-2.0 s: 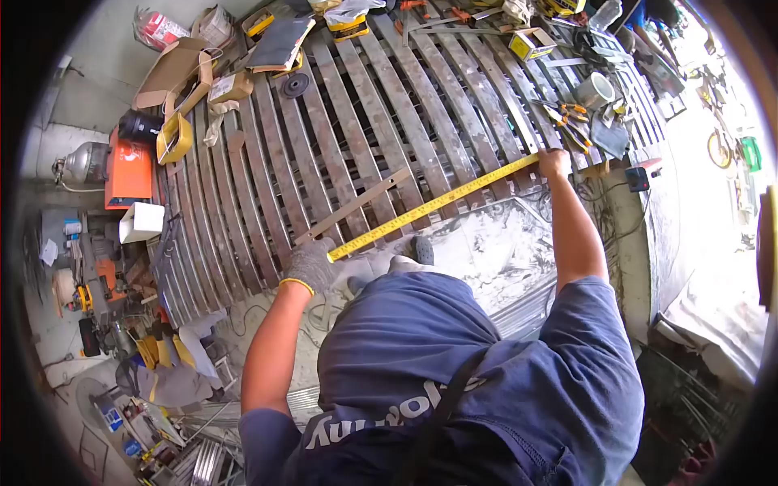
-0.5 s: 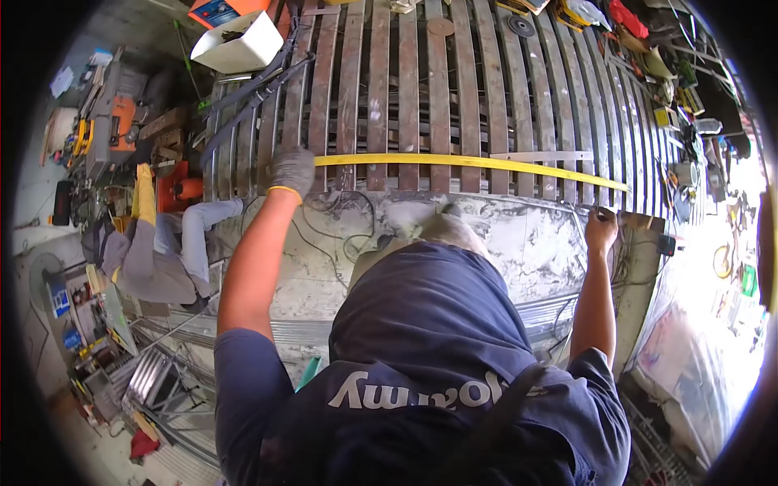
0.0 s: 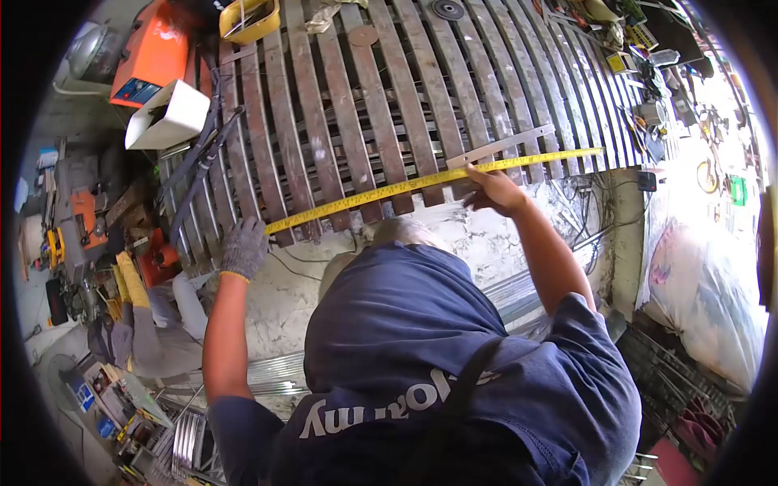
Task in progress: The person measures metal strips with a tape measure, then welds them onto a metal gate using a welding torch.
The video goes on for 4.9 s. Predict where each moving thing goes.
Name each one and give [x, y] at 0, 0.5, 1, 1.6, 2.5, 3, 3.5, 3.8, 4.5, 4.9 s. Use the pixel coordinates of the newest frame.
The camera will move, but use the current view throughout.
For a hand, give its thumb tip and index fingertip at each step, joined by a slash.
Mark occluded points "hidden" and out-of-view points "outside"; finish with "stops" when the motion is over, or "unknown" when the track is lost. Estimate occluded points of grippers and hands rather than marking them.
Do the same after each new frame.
yellow tape measure: [419, 183] [425, 186] [365, 197] [343, 199] [342, 198] [344, 198] [283, 219] [298, 216] [301, 213] [317, 207]
flat metal strip with holes: [502, 145] [502, 145] [502, 145] [503, 144] [535, 130] [466, 110] [274, 188] [234, 183] [233, 156] [230, 166]
left hand: [265, 237]/[260, 227] [263, 244]/[256, 232] [236, 247]/[232, 236] [228, 246]/[225, 235] [221, 247]/[219, 242] [221, 247]/[218, 241] [218, 248]/[219, 240] [217, 245]/[219, 239] [218, 244]/[219, 240] [216, 239]/[217, 236]
right hand: [468, 165]/[461, 181] [542, 150]/[535, 160] [536, 146]/[536, 164] [491, 140]/[512, 147] [530, 127]/[526, 131] [460, 119]/[458, 117] [283, 199]/[290, 191] [249, 205]/[260, 198] [240, 169]/[249, 157] [236, 165]/[241, 165]

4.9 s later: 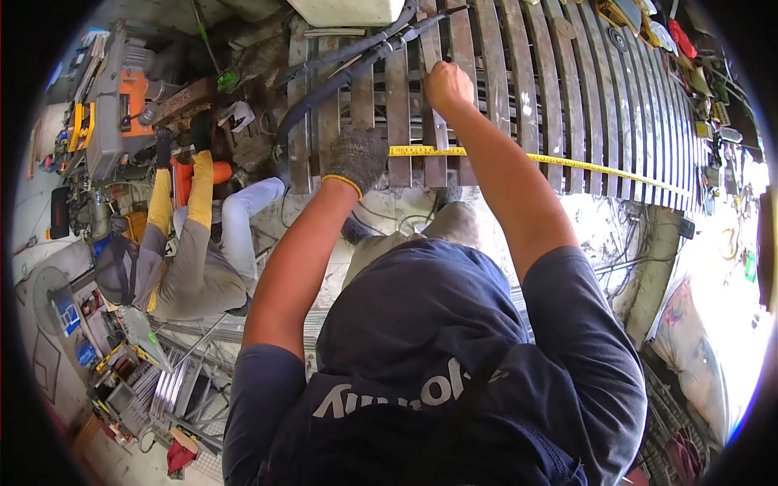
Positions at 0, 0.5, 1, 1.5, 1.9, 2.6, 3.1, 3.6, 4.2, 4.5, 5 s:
yellow tape measure: [535, 158] [469, 142] [520, 154] [513, 154] [512, 155] [509, 154] [514, 155] [504, 151] [495, 150] [522, 152] [515, 153]
flat metal strip with holes: [434, 75] [433, 71] [431, 78] [431, 83] [433, 84] [434, 79] [439, 84] [439, 80] [431, 86] [415, 44] [415, 44]
right hand: [436, 77]/[436, 80] [428, 83]/[442, 75] [425, 102]/[438, 96] [423, 105]/[439, 102] [420, 105]/[438, 103] [424, 101]/[440, 104] [428, 100]/[443, 102] [427, 99]/[442, 102] [425, 96]/[443, 97] [382, 46]/[387, 60] [378, 47]/[381, 51]

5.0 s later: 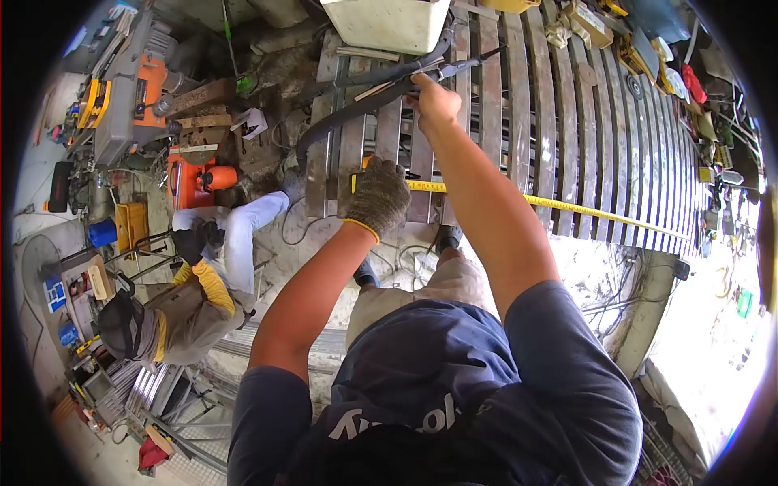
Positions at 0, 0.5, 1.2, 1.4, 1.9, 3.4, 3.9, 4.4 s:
yellow tape measure: [535, 200] [513, 195] [549, 204] [545, 203] [520, 198] [486, 192] stops
flat metal strip with holes: [463, 83] [463, 83] [463, 83] [463, 83] [463, 83] [468, 146] stops
black welding torch with hose: [432, 75] [429, 79] [372, 20] [361, 25] [359, 58] [353, 87] stops
left hand: [396, 190]/[392, 179] [396, 188]/[392, 182] [397, 193]/[395, 186] [398, 194]/[395, 186] [411, 176]/[407, 160] [393, 187]/[395, 176] stops
right hand: [413, 77]/[414, 81] [410, 81]/[424, 81] [355, 47]/[363, 48] [337, 49]/[356, 50] [333, 80]/[356, 73] [458, 119]/[463, 89] stops

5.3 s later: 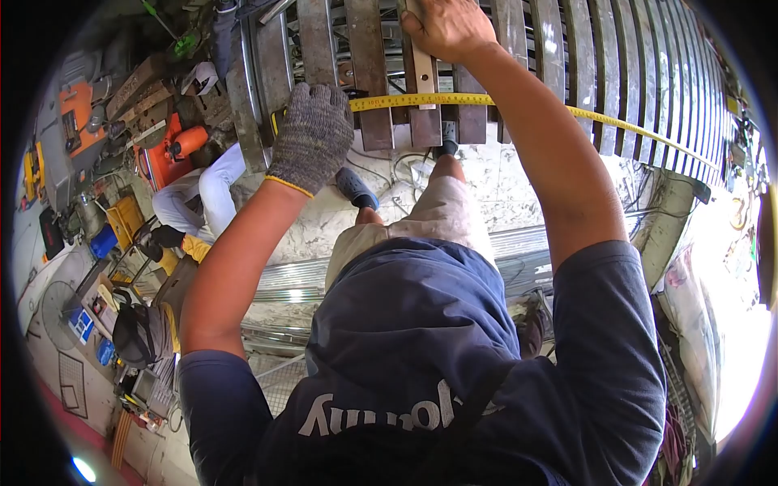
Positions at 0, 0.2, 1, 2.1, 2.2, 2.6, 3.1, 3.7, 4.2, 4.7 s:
flat metal strip with holes: [421, 36] [421, 39] hidden hidden hidden [421, 36] [416, 7] stops

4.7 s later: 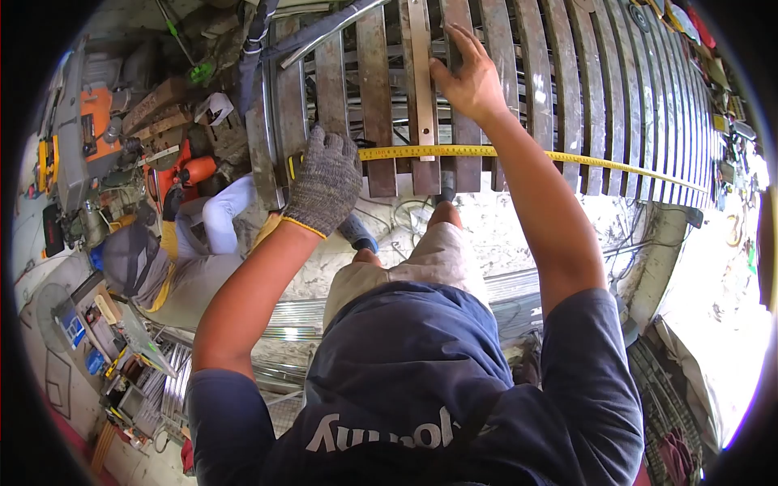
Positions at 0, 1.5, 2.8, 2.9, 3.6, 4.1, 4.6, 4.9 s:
yellow tape measure: [464, 151] [509, 155] [543, 156] [543, 155] [468, 150] [450, 151] stops
right hand: [434, 65]/[448, 29] [413, 100]/[442, 98] [476, 156]/[488, 137] [475, 157]/[486, 136] [485, 149]/[487, 132] [450, 174]/[459, 137] [452, 168]/[447, 135] [458, 125]/[436, 119]

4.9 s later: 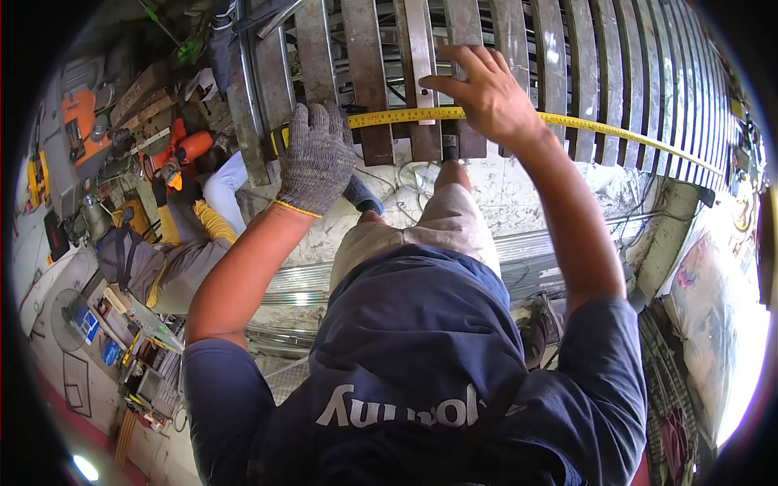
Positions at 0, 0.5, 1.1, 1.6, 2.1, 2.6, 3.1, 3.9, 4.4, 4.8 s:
yellow tape measure: [450, 113] [454, 114] [454, 114] [453, 114] [453, 113] [446, 113] [447, 114] [504, 236] [411, 266] [308, 273]
left hand: [340, 144]/[334, 109] [338, 141]/[335, 107] [340, 143]/[335, 107] [339, 143]/[335, 107] [338, 142]/[335, 108] [337, 140]/[335, 106] [336, 140]/[335, 107] [367, 302]/[382, 263] [339, 280]/[305, 223] [333, 283]/[274, 223]
right hand: [461, 85]/[434, 79] [436, 90]/[416, 89] [435, 92]/[417, 89] [436, 85]/[410, 80] [456, 94]/[443, 79] [450, 100]/[443, 90] [453, 100]/[444, 88] [672, 213]/[660, 191] [467, 295]/[476, 265] [487, 267]/[497, 237]

